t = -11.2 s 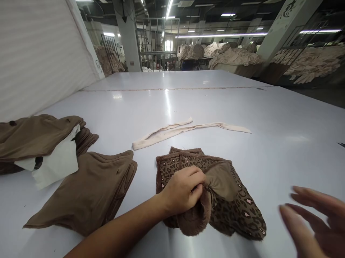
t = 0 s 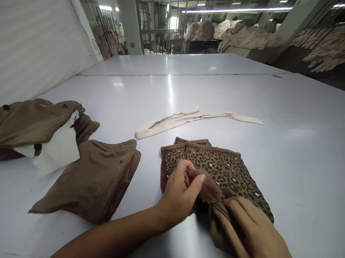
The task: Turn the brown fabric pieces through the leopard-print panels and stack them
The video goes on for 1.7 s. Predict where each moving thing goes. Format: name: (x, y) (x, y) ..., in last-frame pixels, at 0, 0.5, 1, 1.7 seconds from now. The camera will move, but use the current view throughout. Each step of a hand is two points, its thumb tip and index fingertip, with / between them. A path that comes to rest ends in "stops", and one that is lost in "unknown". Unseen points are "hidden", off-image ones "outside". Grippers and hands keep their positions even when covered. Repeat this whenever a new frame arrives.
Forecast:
brown and leopard-print fabric piece: (216, 204) (224, 222) (227, 227) (221, 210)
left hand: (204, 177)/(196, 177) (212, 207)/(218, 206) (215, 208)/(216, 212) (207, 202)/(203, 190)

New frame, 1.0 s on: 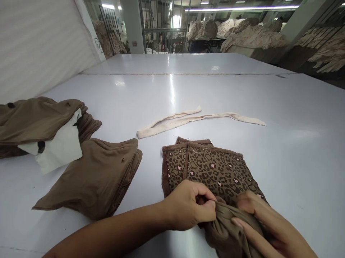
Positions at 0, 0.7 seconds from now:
brown and leopard-print fabric piece: (229, 228) (223, 211)
left hand: (217, 208)/(218, 212) (209, 202)/(205, 190)
right hand: (236, 221)/(233, 213) (230, 212)/(225, 198)

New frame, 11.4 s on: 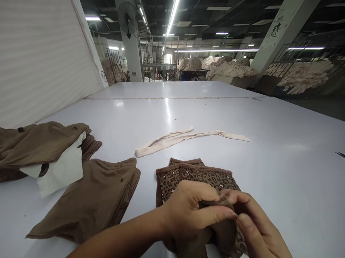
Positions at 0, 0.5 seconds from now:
brown and leopard-print fabric piece: (216, 226) (240, 215)
left hand: (234, 210)/(214, 216) (203, 189)/(204, 190)

